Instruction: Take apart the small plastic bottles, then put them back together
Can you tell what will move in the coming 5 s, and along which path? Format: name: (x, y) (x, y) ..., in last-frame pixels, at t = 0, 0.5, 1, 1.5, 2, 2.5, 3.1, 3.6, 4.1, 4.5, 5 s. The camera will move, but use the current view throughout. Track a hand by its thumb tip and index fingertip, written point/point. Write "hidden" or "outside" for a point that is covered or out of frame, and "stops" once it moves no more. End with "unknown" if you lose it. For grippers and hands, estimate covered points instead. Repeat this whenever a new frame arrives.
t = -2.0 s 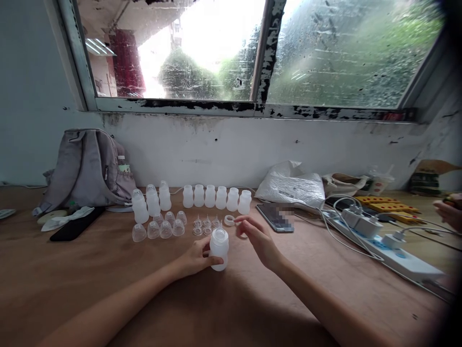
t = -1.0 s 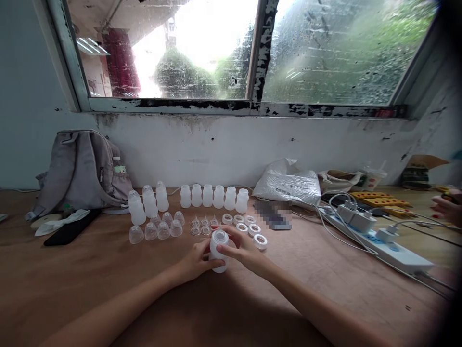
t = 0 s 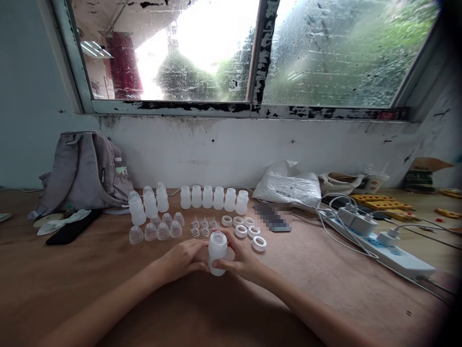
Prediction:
frosted plastic baby bottle with collar and teat: (217, 254) (216, 246) (216, 244) (220, 240) (220, 243) (219, 251) (221, 260) (220, 267) (212, 249) (184, 198) (175, 198)
clear dome bottle cap: (136, 235) (136, 235) (154, 276) (181, 245) (185, 238) (190, 249) (193, 259) (192, 265) (190, 241) (180, 184) (174, 184)
left hand: (208, 265)/(214, 246) (139, 222)/(138, 225) (168, 266)/(171, 257) (182, 242)/(183, 235) (180, 236)/(182, 230) (192, 256)/(192, 242) (199, 271)/(198, 253) (197, 278)/(198, 258) (188, 238)/(189, 229) (186, 182)/(185, 179) (177, 183)/(176, 179)
right hand: (216, 264)/(213, 234) (217, 254)/(213, 240) (216, 250)/(213, 238) (220, 242)/(221, 236) (222, 244)/(221, 238) (221, 249)/(219, 243) (228, 244)/(228, 256) (230, 257)/(223, 262) (222, 245)/(217, 240) (225, 241)/(220, 232) (228, 243)/(221, 236)

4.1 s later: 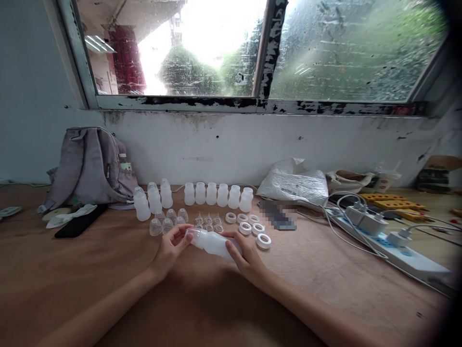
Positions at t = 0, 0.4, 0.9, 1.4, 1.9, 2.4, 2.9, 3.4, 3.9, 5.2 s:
frosted plastic baby bottle with collar and teat: (217, 245) (189, 194) (179, 194) stops
clear dome bottle cap: (195, 237) (185, 180) (177, 180) stops
white screw collar ring: (245, 227) (245, 227) (245, 227) (245, 227) (243, 229) (241, 230) (229, 230) (215, 245) (217, 249) (211, 239)
clear silicone teat: (199, 228) (199, 228) (199, 228) (199, 228) (199, 228) (199, 227) (217, 247) (216, 250) (215, 253) (208, 240)
left hand: (193, 234)/(194, 226) (191, 178)/(190, 175) (181, 179)/(180, 175) (179, 180)/(179, 176) (182, 174)/(182, 170) (202, 235)/(205, 228) (209, 253)/(220, 251) (198, 232)/(203, 234) (211, 252)/(213, 251) (204, 229)/(208, 232)
right hand: (227, 242)/(221, 237) (230, 238)/(225, 229) (232, 240)/(225, 232) (234, 241)/(226, 235) (243, 234)/(235, 224) (244, 234)/(242, 230) (231, 237)/(228, 225) (223, 254)/(216, 240) (221, 261)/(212, 242) (210, 236)/(214, 236)

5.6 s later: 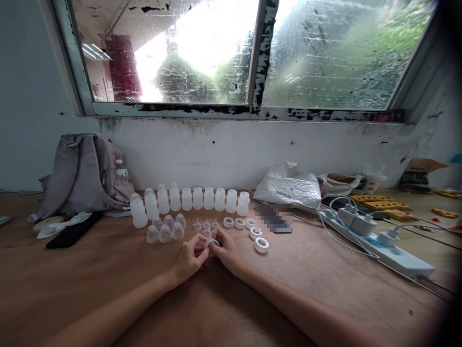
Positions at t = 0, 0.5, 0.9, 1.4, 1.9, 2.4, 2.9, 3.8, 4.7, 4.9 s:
frosted plastic bottle body: (187, 200) (187, 200) (187, 200) (187, 200) (188, 198) (198, 216) (206, 242) (207, 244) stops
white screw collar ring: (212, 245) (213, 245) (213, 247) (206, 243) (218, 236) (220, 235) (220, 226) (206, 226) stops
clear silicone teat: (208, 246) (210, 246) (208, 246) (206, 238) (215, 232) (218, 229) (217, 223) (206, 219) (209, 220) (209, 221)
left hand: (211, 249)/(210, 245) (209, 246)/(209, 246) (209, 240)/(210, 240) (205, 238)/(205, 230) (192, 198)/(190, 192) (197, 207)/(197, 205) (212, 248)/(205, 225) (214, 251)/(212, 235) stops
right hand: (210, 244)/(215, 243) (212, 245)/(213, 242) (210, 242)/(211, 242) (210, 240)/(207, 237) (219, 231)/(218, 233) (225, 225)/(222, 232) (225, 222)/(222, 222) (213, 230)/(202, 221) (206, 220)/(209, 221) (207, 221)/(210, 221)

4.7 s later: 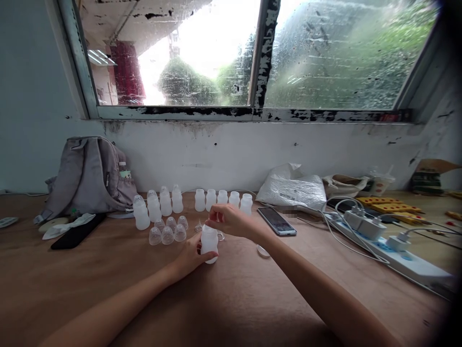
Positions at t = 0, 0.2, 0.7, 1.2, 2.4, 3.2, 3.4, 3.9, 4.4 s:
white screw collar ring: (209, 230) (209, 231) (209, 233) (208, 233) (207, 235) (207, 236) (203, 238) stops
clear silicone teat: (212, 223) (212, 223) (209, 226) (208, 226) (207, 228) (207, 228) (203, 231) (202, 230) (202, 227)
clear dome bottle cap: (180, 233) (180, 233) (180, 233) (180, 233) (180, 233) (180, 232) (180, 232) (192, 216) (202, 226)
left hand: (217, 253)/(213, 238) (216, 253)/(213, 238) (216, 254)/(213, 239) (216, 254)/(213, 238) (214, 260)/(216, 244) (188, 233)/(188, 230) (183, 231)/(184, 223) (188, 209)/(193, 203) (203, 226)/(204, 213)
right hand: (208, 223)/(212, 223) (209, 223)/(212, 224) (206, 225)/(208, 223) (214, 240)/(200, 229) (201, 238)/(203, 232) (199, 254)/(202, 244) (195, 263)/(197, 253) stops

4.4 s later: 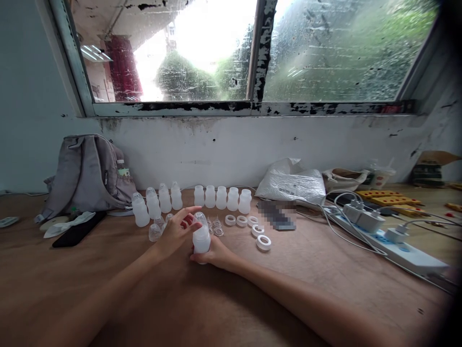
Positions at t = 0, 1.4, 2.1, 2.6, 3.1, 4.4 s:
frosted plastic bottle body: (201, 246) (202, 246) (202, 246) (197, 223) (189, 195) (187, 198)
white screw collar ring: (201, 230) (201, 232) (201, 231) (195, 204) (189, 186) (186, 189)
clear dome bottle cap: (199, 222) (200, 225) (201, 225) (194, 194) (188, 180) (186, 184)
left hand: (200, 221)/(202, 209) (202, 227)/(202, 220) (205, 228)/(201, 223) (197, 198)/(197, 194) (193, 181)/(189, 176) (213, 235)/(213, 223)
right hand: (193, 259)/(195, 249) (193, 259)/(195, 247) (194, 259)/(195, 249) (195, 256)/(197, 232) (195, 253)/(198, 235) (223, 222)/(220, 219)

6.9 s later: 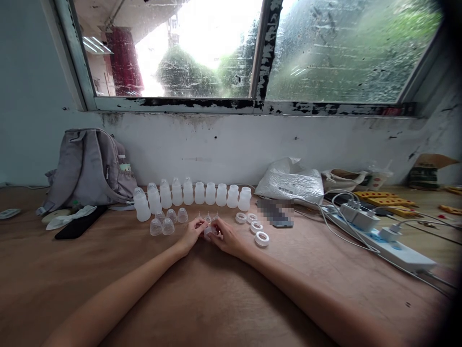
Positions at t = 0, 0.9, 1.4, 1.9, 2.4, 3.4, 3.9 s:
white screw collar ring: (211, 230) (210, 232) (213, 229) (204, 221) (198, 218) (199, 219) (201, 223)
clear silicone teat: (207, 230) (206, 232) (208, 229) (203, 221) (198, 215) (198, 219) (196, 222)
frosted plastic bottle body: (199, 193) (199, 193) (199, 193) (199, 193) (199, 193) (217, 231) (218, 229)
left hand: (210, 223)/(209, 227) (208, 234)/(210, 231) (209, 224)/(210, 225) (199, 216)/(202, 221) (192, 211)/(197, 219) (194, 211)/(200, 222) (199, 214)/(199, 222)
right hand: (212, 235)/(212, 230) (213, 233)/(213, 231) (214, 227)/(215, 225) (213, 222)/(210, 216) (199, 193)/(199, 187) (215, 241)/(217, 223) (220, 236)/(220, 225)

